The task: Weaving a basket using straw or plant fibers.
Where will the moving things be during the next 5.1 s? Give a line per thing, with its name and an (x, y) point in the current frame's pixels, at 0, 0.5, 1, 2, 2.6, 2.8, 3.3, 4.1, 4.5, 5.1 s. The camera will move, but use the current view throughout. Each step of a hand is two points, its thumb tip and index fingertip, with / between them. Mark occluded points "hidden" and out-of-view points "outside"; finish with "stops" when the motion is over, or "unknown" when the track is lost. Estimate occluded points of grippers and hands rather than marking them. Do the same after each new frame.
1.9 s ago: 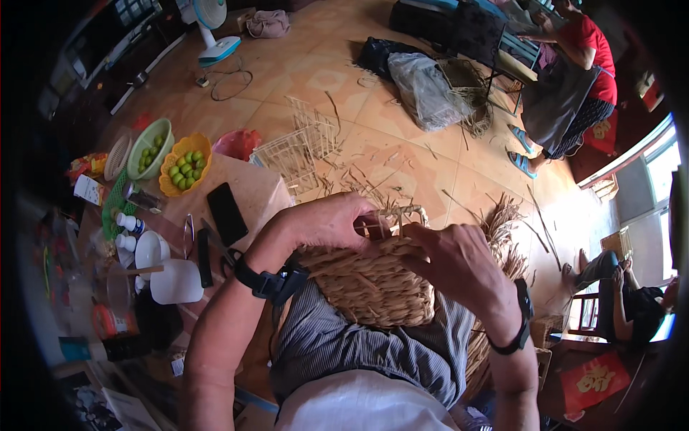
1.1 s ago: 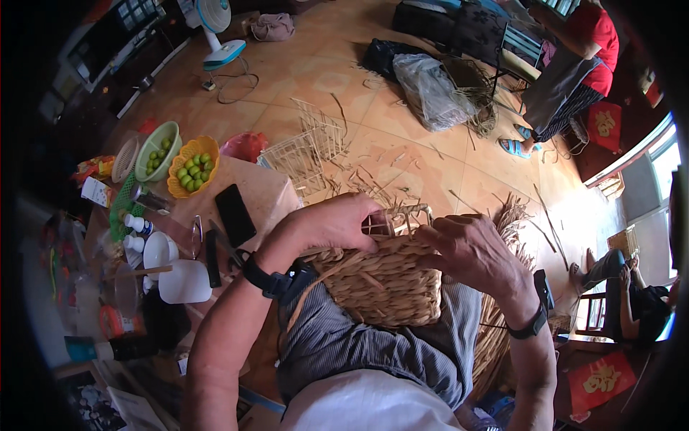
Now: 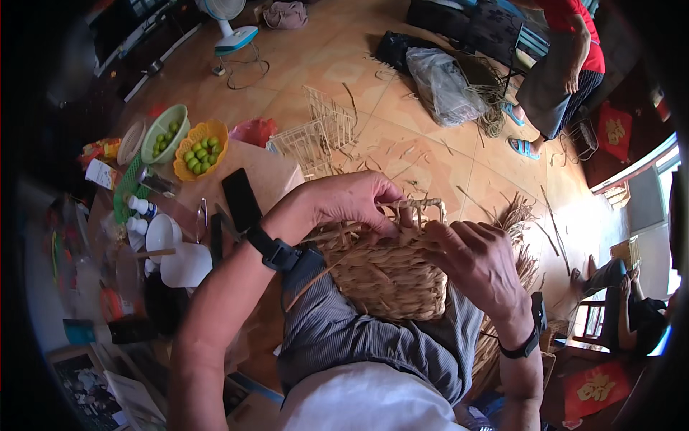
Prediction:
woven straw basket: (388, 269) (383, 270) (375, 271) (383, 268) (391, 265) (386, 266) (370, 263) (384, 266) (382, 267) (388, 264)
long straw strand: (323, 272) (334, 261) (346, 248) hidden (343, 243) (343, 243) (335, 271) (468, 223) (415, 309) (330, 241)
long straw strand: hidden hidden hidden (449, 236) (463, 239) (449, 234) (458, 238) hidden hidden hidden
left hand: (396, 237)/(408, 229) (407, 231)/(409, 216) (403, 230)/(403, 208) (398, 233)/(398, 215) (400, 230)/(400, 222) (394, 231)/(396, 224) (391, 227)/(395, 224) (414, 219)/(409, 215) (412, 216)/(423, 194) (406, 209)/(415, 201)
right hand: (433, 256)/(436, 233) (419, 239)/(414, 221) (412, 237)/(407, 219) (451, 280)/(449, 277) (499, 239)/(505, 238) (462, 256)/(465, 248) (376, 258)/(366, 236) (428, 218)/(422, 201) (422, 229)/(421, 211) (427, 235)/(430, 214)

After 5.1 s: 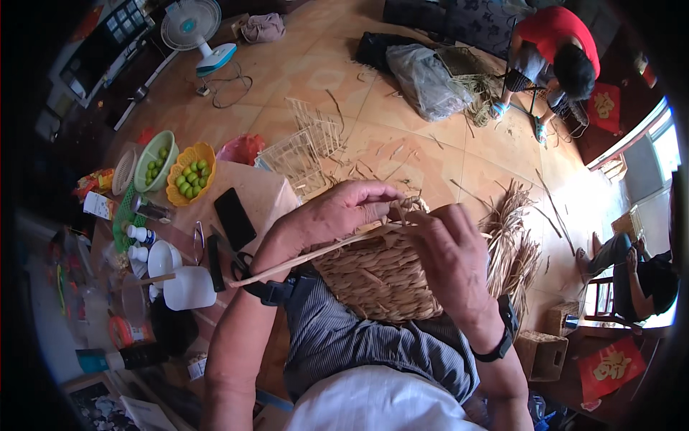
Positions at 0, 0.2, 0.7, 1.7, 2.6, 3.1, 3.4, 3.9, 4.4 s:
long straw strand: (318, 253) (321, 262) (333, 263) (429, 234) (478, 227) (516, 222) (522, 227) (529, 234) (505, 252)
long straw strand: hidden hidden (425, 232) hidden (424, 246) (421, 242) (428, 214) (412, 221) (422, 270)
left hand: (391, 213)/(401, 203) (410, 206)/(416, 199) (404, 218)/(405, 205) (395, 236)/(403, 214) (396, 235)/(408, 210) (407, 233)/(415, 221) (414, 225)/(408, 214) (405, 230)/(407, 216) (400, 222)/(393, 209)
right hand: (415, 237)/(415, 215) (423, 237)/(419, 210) (437, 235)/(442, 232) (430, 235)/(440, 220) (454, 254)/(460, 230) (431, 245)/(439, 240) (426, 219)/(434, 212) (425, 225)/(425, 215) (425, 233)/(428, 219)

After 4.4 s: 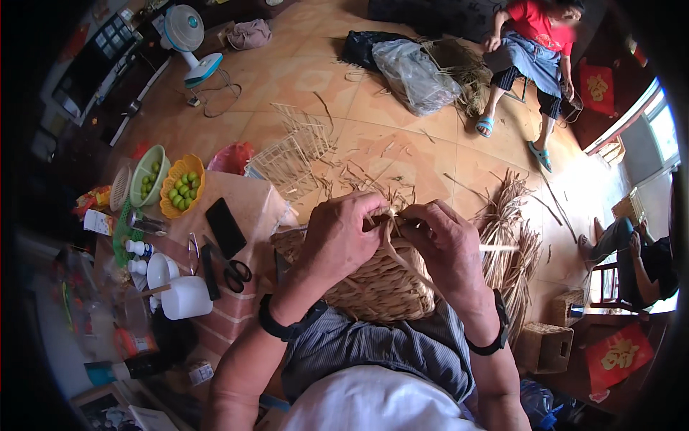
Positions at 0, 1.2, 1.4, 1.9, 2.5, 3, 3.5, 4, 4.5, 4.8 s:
woven straw basket: (375, 276) (369, 281) (370, 282) (373, 285) (377, 286) (370, 282) (364, 286) (365, 284) (363, 287) (367, 290)
long straw strand: (495, 248) (403, 264) (387, 266) (430, 292) (410, 321) (388, 307) hidden hidden hidden (403, 328)
long straw strand: (409, 269) (364, 316) (381, 334) (382, 341) (387, 340) (358, 320) (370, 288) (360, 291) (364, 295) (368, 305)
left hand: (383, 222)/(376, 209) (331, 270)/(331, 263) (329, 277)/(330, 267) (342, 301)/(337, 273) (345, 301)/(339, 276) (352, 294)/(343, 277) (362, 293)/(353, 276) (352, 262)/(362, 262) (355, 280)/(363, 276) (351, 250)/(355, 246)
right hand: (409, 232)/(411, 218) (374, 290)/(389, 285) (458, 244)/(443, 256) (513, 268)/(491, 299) (424, 331)/(421, 322) (358, 344)/(367, 332) (380, 291)/(388, 278) (372, 310)/(359, 282) (381, 320)/(374, 311) (385, 260)/(387, 254)

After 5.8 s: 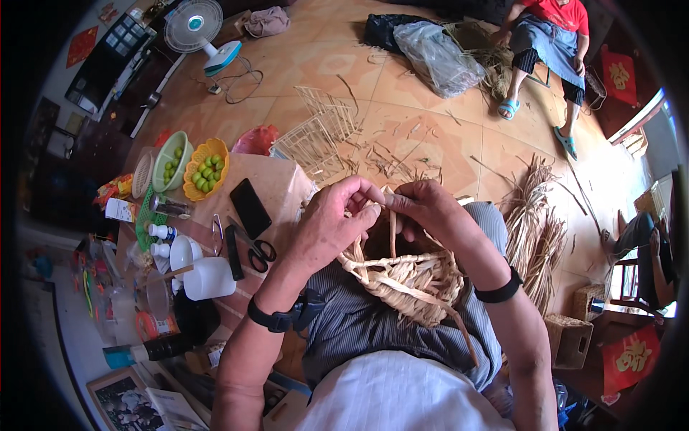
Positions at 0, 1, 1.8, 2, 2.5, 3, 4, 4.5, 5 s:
long straw strand: (436, 302) (436, 302) (436, 302) (436, 302) (428, 287) (435, 251) (448, 296) (403, 272) (432, 286)
long straw strand: (393, 228) (471, 285) (489, 252) (507, 212) (467, 151) (436, 133) (398, 126) (407, 132) (464, 169)
left hand: (374, 212)/(377, 203) (386, 202)/(383, 214) (399, 269)/(396, 257) (399, 263)/(395, 246) (395, 260)/(387, 250) (392, 257)/(381, 250) (383, 260)/(381, 251) (388, 261)/(382, 250) (378, 257)/(387, 255)
right hand: (384, 196)/(393, 219) (594, 291)/(576, 291) (620, 222)/(560, 226) (438, 285)/(450, 272) (443, 296)/(446, 285) (482, 239)/(480, 237) (471, 286)/(471, 301) (404, 278)/(416, 294) (405, 247)/(405, 247)

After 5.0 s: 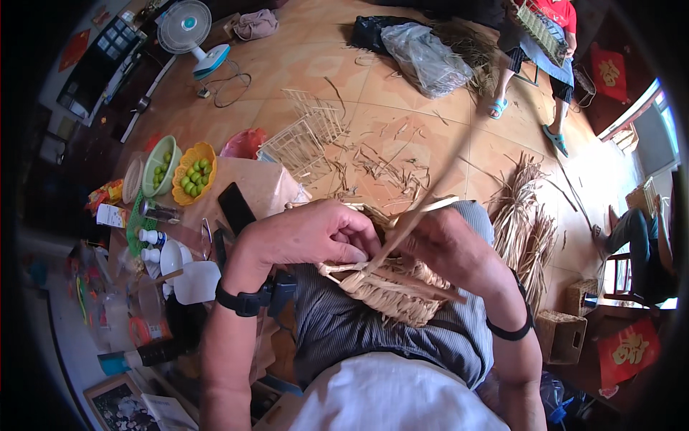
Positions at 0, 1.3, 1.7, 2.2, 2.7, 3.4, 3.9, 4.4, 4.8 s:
woven straw basket: (385, 272) (387, 266) (384, 263) (379, 265) (380, 268) (373, 258) (376, 257) (384, 256) (381, 254)
long straw strand: (415, 284) (406, 208) (358, 215) (369, 252) (342, 277) (274, 283) (298, 266) (334, 253) (365, 241)
long straw strand: (447, 167) (461, 260) (461, 260) (461, 260) (461, 260) (461, 260) (461, 260) (325, 346) (314, 335)
left hand: (365, 258)/(374, 255) (349, 216)/(354, 229) (348, 276)/(343, 244) (352, 282)/(345, 249) (356, 284)/(361, 265) (141, 273)/(154, 284) (316, 272)/(294, 203) (331, 267)/(336, 230) (318, 254)/(320, 229)
right hand: (392, 247)/(392, 247) (397, 176)/(401, 188) (381, 221)/(372, 222) (390, 247)/(377, 243) (365, 266)/(354, 260) (398, 221)/(407, 234) (418, 245)/(420, 231) (338, 326)/(337, 314) (328, 315)/(324, 305)

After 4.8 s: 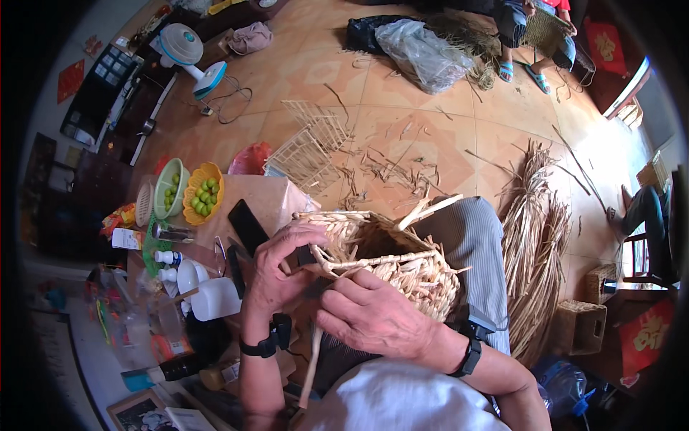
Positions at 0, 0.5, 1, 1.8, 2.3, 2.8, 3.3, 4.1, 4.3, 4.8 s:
woven straw basket: (385, 263) (399, 270) (409, 263) (395, 255) stops
long straw strand: (365, 253) (400, 236) (404, 227) (321, 190) hidden hidden hidden hidden hidden hidden
long straw strand: (315, 350) (445, 351) (547, 267) (467, 250) (460, 244) (463, 219) (468, 211) (464, 213) (465, 213) (463, 229)
left hand: (324, 267)/(324, 243) (390, 235)/(396, 224) (384, 228)/(397, 211) (378, 235)/(382, 226) (416, 215)/(405, 213) (417, 221)/(413, 207) (414, 240)/(417, 210) (416, 245)/(418, 214) (422, 243)/(418, 215) (426, 240)/(425, 212)
right hand: (336, 327)/(332, 317) (418, 302)/(415, 285) (513, 256)/(503, 239) (473, 274)/(476, 250) (469, 262)/(469, 250) (486, 234)/(487, 226) (490, 221)/(491, 210) (488, 222)/(489, 213) (489, 226)/(488, 214) (472, 244)/(473, 230)

